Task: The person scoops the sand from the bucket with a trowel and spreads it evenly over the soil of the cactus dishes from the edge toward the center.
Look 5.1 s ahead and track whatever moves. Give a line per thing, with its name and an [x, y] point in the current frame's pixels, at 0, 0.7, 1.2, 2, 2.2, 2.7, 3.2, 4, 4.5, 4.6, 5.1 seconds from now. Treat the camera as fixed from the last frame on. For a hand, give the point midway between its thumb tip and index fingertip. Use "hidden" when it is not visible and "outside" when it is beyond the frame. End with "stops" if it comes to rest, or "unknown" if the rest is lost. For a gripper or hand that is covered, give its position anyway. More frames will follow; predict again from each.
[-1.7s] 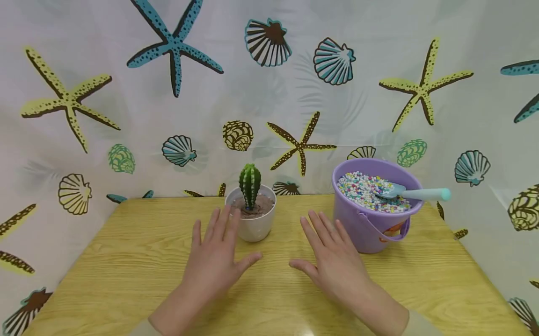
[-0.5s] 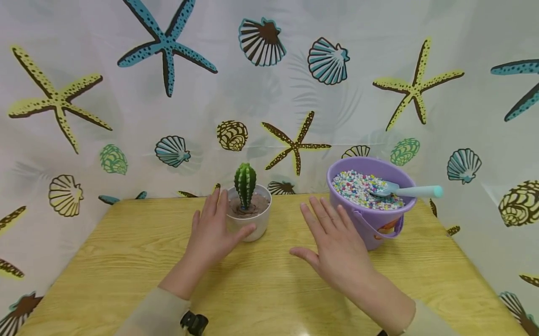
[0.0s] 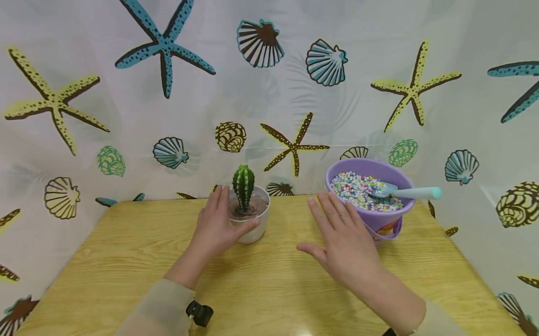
cactus in white pot: [245, 211] [245, 211] [246, 211] [248, 213] [250, 214] [255, 217] [260, 221] [264, 225] stops
light blue plastic trowel: [396, 192] [396, 192] [396, 192] [396, 192] [396, 192] [396, 192] [396, 192] [394, 195] [396, 194] [397, 193] [405, 184]

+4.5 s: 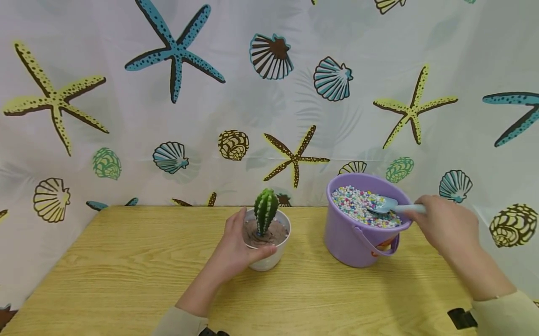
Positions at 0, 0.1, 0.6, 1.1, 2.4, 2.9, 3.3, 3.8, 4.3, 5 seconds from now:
light blue plastic trowel: [398, 208] [399, 207] [407, 199] [411, 194] [413, 208] [411, 205] [407, 205] [398, 208] [391, 207] [388, 207]
right hand: [378, 208] [380, 207] [391, 197] [397, 191] [402, 200] [396, 199] [394, 199] [386, 203] [380, 203] [375, 202]

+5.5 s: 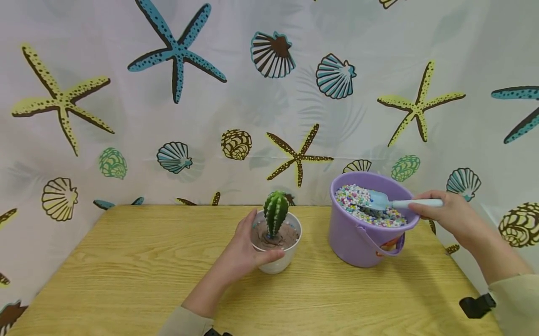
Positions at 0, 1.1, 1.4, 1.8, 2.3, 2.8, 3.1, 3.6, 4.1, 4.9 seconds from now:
light blue plastic trowel: [392, 204] [396, 203] [394, 202] [389, 200] [376, 202] [360, 212] [352, 217] [343, 227] [335, 233] [325, 237]
right hand: [380, 201] [388, 203] [387, 203] [384, 202] [375, 205] [360, 211] [354, 216] [344, 223] [336, 228] [324, 230]

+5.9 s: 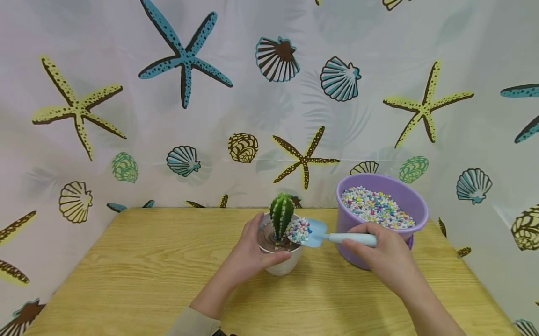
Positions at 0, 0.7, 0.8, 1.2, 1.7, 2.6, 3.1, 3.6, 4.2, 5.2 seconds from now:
light blue plastic trowel: [327, 236] [327, 234] [327, 234] [328, 232] [327, 231] [327, 229] [327, 229] [328, 227] stops

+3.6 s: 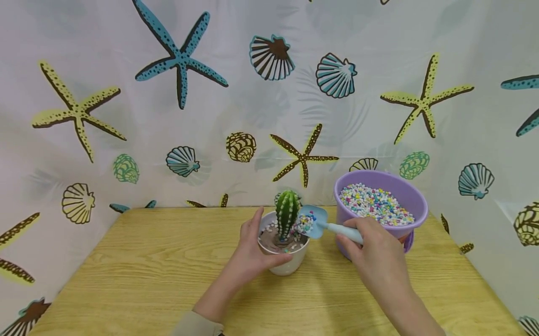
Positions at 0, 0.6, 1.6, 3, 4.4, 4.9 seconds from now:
light blue plastic trowel: [325, 225] [327, 225] [327, 223] [327, 221] [364, 205] [382, 200]
right hand: [319, 226] [320, 226] [319, 226] [316, 226] [358, 209] [375, 203]

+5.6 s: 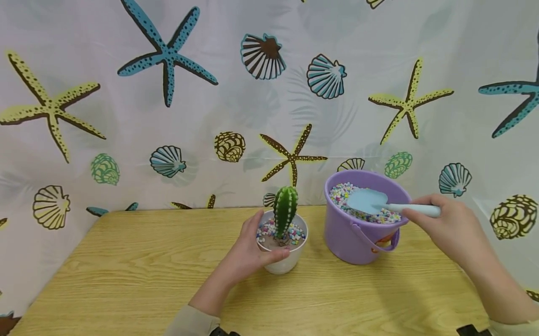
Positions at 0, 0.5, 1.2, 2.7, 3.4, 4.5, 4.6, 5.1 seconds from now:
light blue plastic trowel: [387, 206] [394, 211] [394, 213] [374, 205] [370, 202] stops
right hand: [377, 205] [383, 207] [384, 207] [362, 202] [357, 200] stops

